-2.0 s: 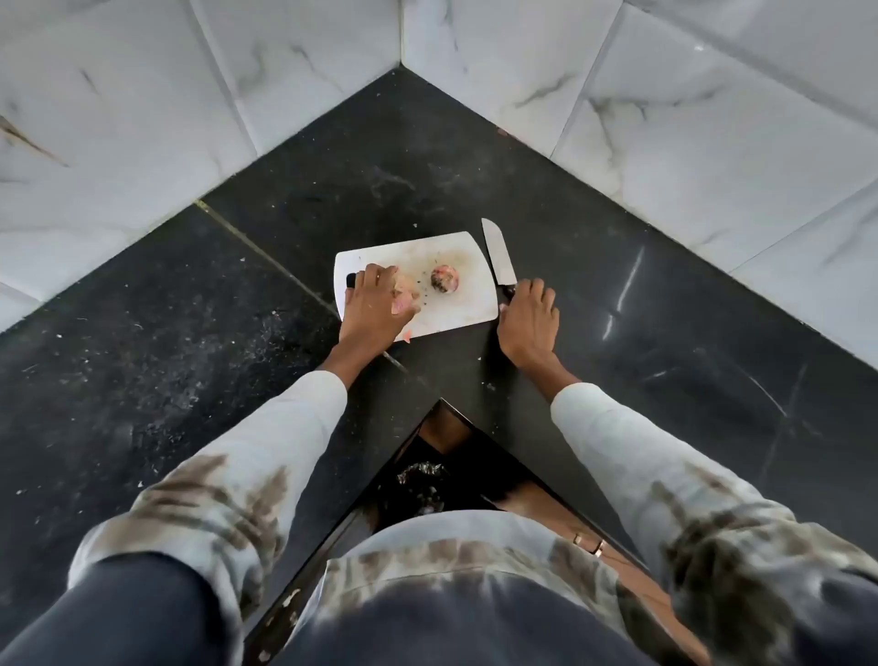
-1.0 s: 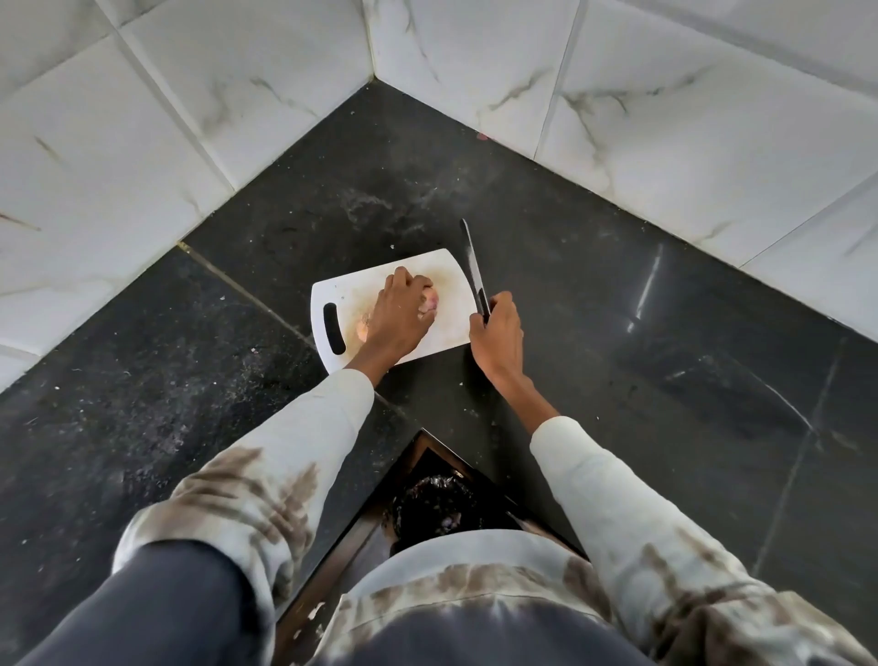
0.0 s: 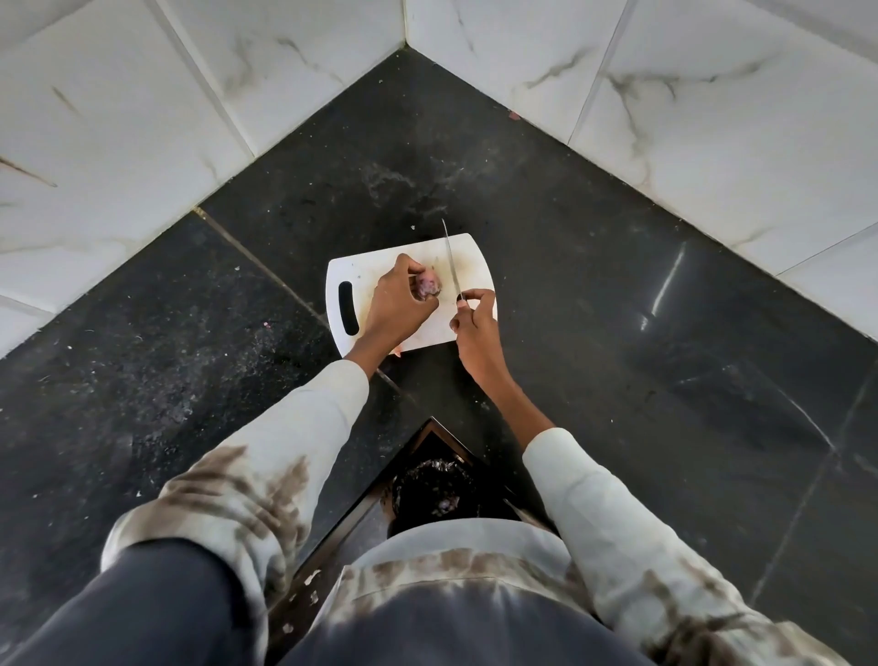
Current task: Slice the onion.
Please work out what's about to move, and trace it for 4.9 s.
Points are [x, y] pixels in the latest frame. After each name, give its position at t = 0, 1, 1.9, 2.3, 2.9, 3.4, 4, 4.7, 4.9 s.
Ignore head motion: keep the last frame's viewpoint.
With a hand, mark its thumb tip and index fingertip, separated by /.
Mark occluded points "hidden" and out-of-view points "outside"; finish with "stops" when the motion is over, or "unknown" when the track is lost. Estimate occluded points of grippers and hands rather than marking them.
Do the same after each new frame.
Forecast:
black-handled kitchen knife: [454, 275] [441, 275] [439, 271] [436, 267] [433, 262] [437, 272] [452, 281] [466, 262] [469, 257]
left hand: [440, 293]/[421, 268] [431, 285]/[426, 271] [429, 283]/[426, 271] [424, 289]/[424, 276] [420, 287]/[422, 276] [421, 290]/[427, 278] [419, 292]/[423, 275] [442, 276]/[418, 284] [447, 277]/[422, 289]
right hand: [463, 304]/[463, 297] [452, 306]/[458, 293] [449, 300]/[454, 288] [447, 295]/[453, 287] [449, 288]/[452, 281] [450, 301]/[454, 300] [465, 310]/[466, 310] [437, 298]/[468, 280] [439, 292]/[471, 274]

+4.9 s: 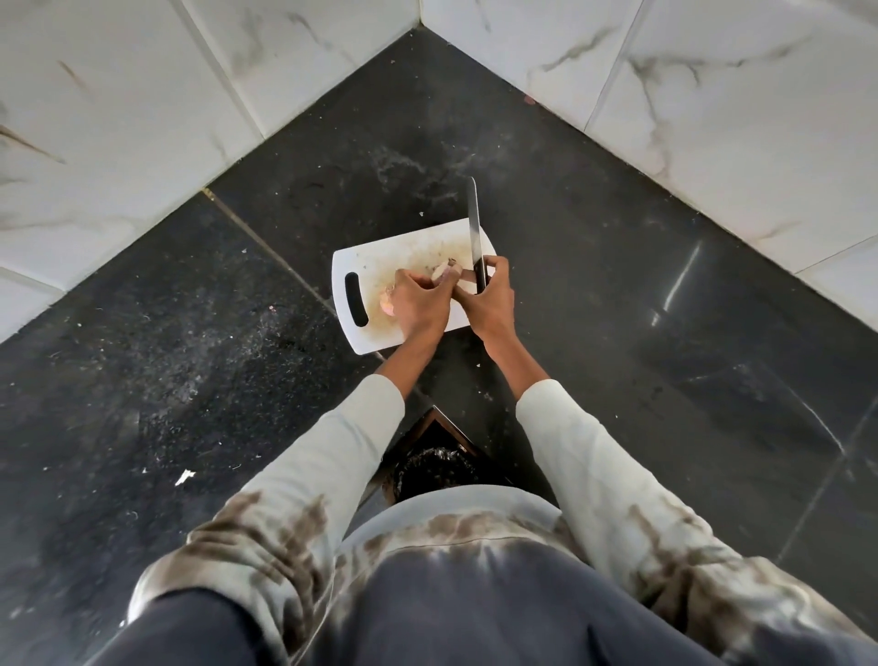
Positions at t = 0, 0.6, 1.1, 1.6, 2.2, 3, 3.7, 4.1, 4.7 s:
black-handled kitchen knife: [477, 246] [476, 233] [495, 243] [463, 250] [451, 262] [446, 247] [446, 255] [449, 274] [520, 260]
left hand: [455, 265]/[429, 277] [443, 288]/[450, 256] [456, 289]/[445, 263] [442, 284]/[435, 256] [442, 280]/[438, 265] [428, 282]/[435, 269] stops
right hand: [445, 281]/[479, 263] [442, 267]/[477, 254] [501, 265]/[495, 274] [474, 278]/[471, 278] [466, 295]/[467, 291] [460, 286]/[463, 276] [459, 288]/[462, 285] [459, 314]/[462, 305] [518, 293]/[536, 282]

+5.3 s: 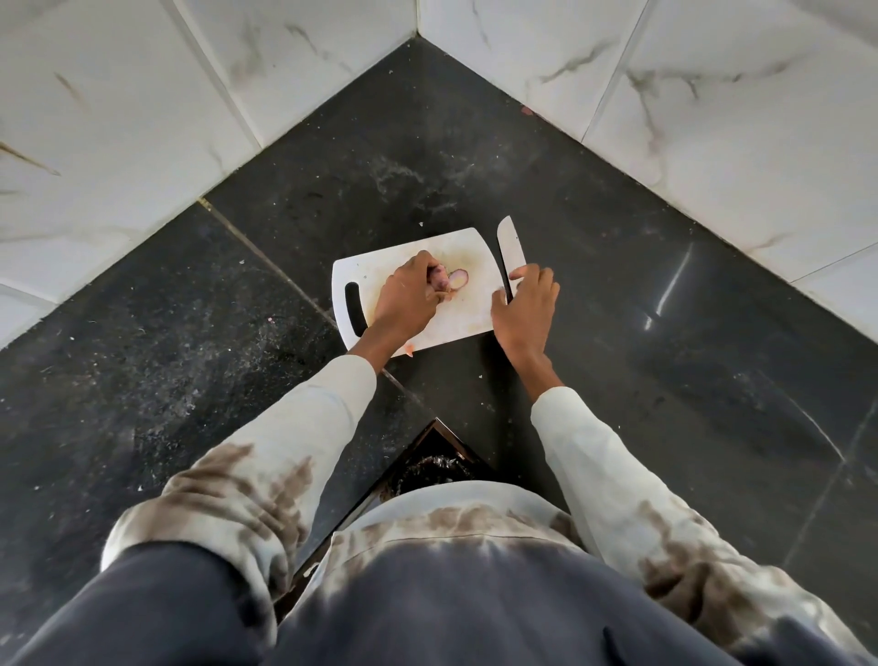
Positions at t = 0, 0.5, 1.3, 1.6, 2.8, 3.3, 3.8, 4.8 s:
black-handled kitchen knife: [514, 264] [514, 278] [514, 278] [514, 278] [519, 278] [458, 267] [446, 277] [442, 273]
small red onion with dark patches: [436, 277] [376, 259] [360, 287] [362, 279] [355, 283] stops
small pinkish onion: hidden [394, 312] [404, 311] [433, 301] [444, 285] stops
left hand: [442, 294]/[435, 272] [396, 261]/[374, 249] [368, 307]/[354, 273] [370, 301]/[362, 263] [457, 297]/[439, 268] [450, 299]/[439, 272] [446, 288]/[442, 272] [442, 289]/[439, 281]
right hand: [501, 290]/[512, 280] [471, 296]/[469, 289] [391, 327]/[414, 296] [415, 313]/[440, 281] [521, 317]/[536, 308] [468, 290]/[474, 298] [461, 307]/[465, 297] [457, 310]/[461, 294]

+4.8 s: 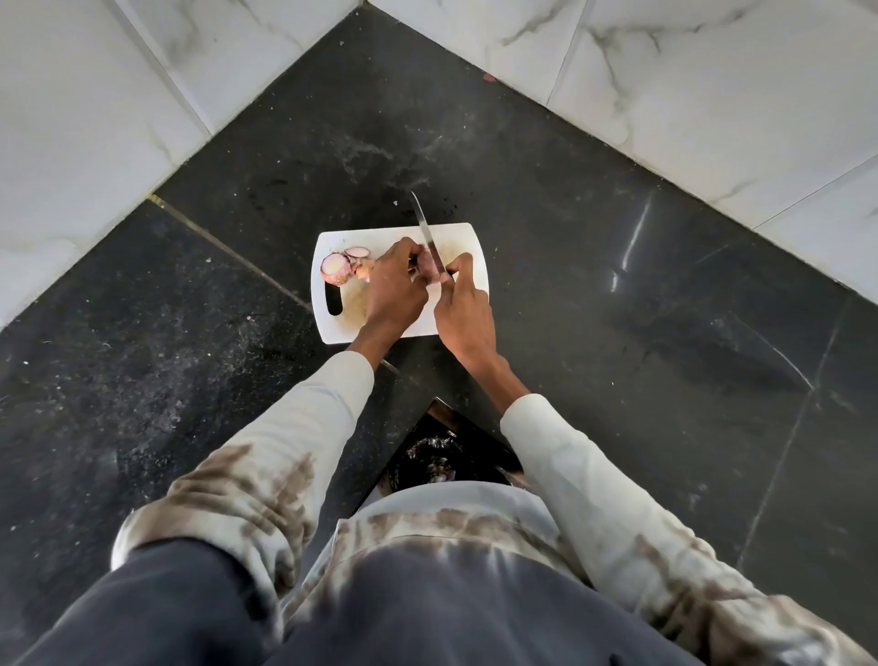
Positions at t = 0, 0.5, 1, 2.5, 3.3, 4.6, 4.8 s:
black-handled kitchen knife: [432, 249] [437, 255] [432, 245] [464, 253] [435, 230] [424, 260] [418, 262]
small pinkish onion: [427, 264] [426, 264] [426, 262] [421, 267] [430, 269] [409, 275] [405, 276]
left hand: [427, 267]/[424, 259] [427, 261]/[424, 256] [425, 271]/[424, 261] [437, 262]/[408, 258] [397, 295]/[413, 251] [422, 282]/[406, 267] [416, 281]/[405, 266]
right hand: [447, 286]/[449, 270] [452, 288]/[454, 272] [449, 276]/[449, 263] [454, 279]/[469, 273] [417, 284]/[445, 249] [445, 289]/[443, 282] [440, 293]/[440, 283]

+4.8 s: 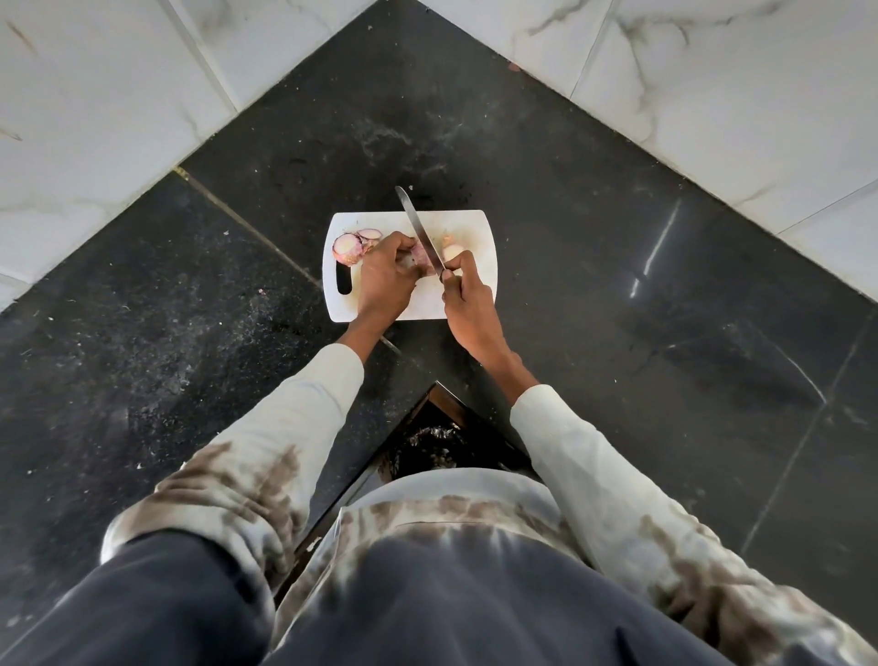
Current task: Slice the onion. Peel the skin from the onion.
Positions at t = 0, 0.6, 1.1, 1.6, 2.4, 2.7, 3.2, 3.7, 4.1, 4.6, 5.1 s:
black-handled kitchen knife: [425, 243] [429, 243] [414, 225] [421, 222] [479, 239] [519, 253] [513, 249] [487, 229] stops
small pinkish onion: [413, 258] [417, 256] [417, 255] [419, 256] [414, 258] [414, 256] [404, 240] [406, 233] [404, 233] [458, 260] [430, 252]
left hand: [424, 264]/[414, 249] [425, 260]/[416, 250] [422, 251]/[417, 252] [416, 257]/[416, 252] [414, 272]/[407, 247] [413, 269]/[408, 243] [401, 239]/[405, 237] [391, 225]/[411, 239] [386, 221]/[416, 242] [454, 268]/[449, 248] [367, 252]/[364, 229]
right hand: [446, 277]/[446, 267] [447, 282]/[449, 268] [448, 277]/[449, 266] [446, 283]/[449, 272] [482, 273]/[489, 269] [509, 285]/[525, 279] [512, 291]/[527, 272] [419, 257]/[423, 236] [410, 241]/[423, 234] [448, 280]/[463, 253] [452, 271]/[476, 250]

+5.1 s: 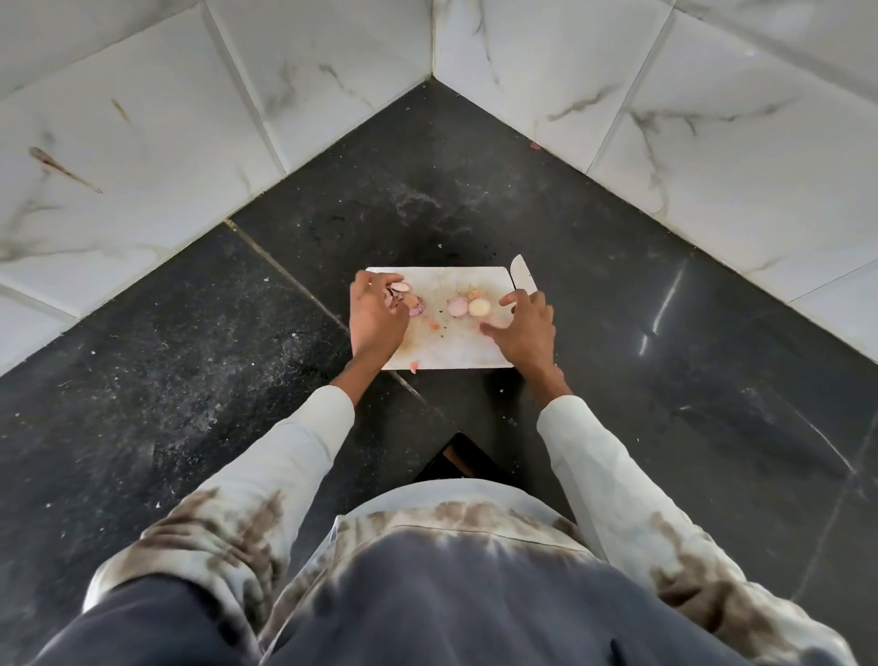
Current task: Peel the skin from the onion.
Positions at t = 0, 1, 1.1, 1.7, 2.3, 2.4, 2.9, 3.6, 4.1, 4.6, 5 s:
small red onion with dark patches: [386, 297] [417, 296] [421, 293] [426, 302] [427, 305] [427, 305] [428, 301] [405, 276] [414, 278] stops
left hand: [401, 304]/[399, 283] [432, 307]/[415, 286] [435, 306]/[418, 284] [439, 317]/[421, 294] [435, 320]/[423, 293] [436, 321]/[423, 293] [436, 317]/[431, 286] [401, 276]/[406, 279] [408, 282]/[417, 282] [411, 284]/[411, 276] [413, 288]/[409, 276]
right hand: [479, 325]/[502, 307] [427, 293]/[442, 289] [432, 290]/[445, 289] [443, 297]/[445, 298] [447, 293]/[449, 292] [446, 290]/[450, 291] [449, 283]/[455, 287] [446, 290]/[451, 295] [435, 283]/[433, 277] [428, 288]/[437, 294] [420, 299]/[436, 283]

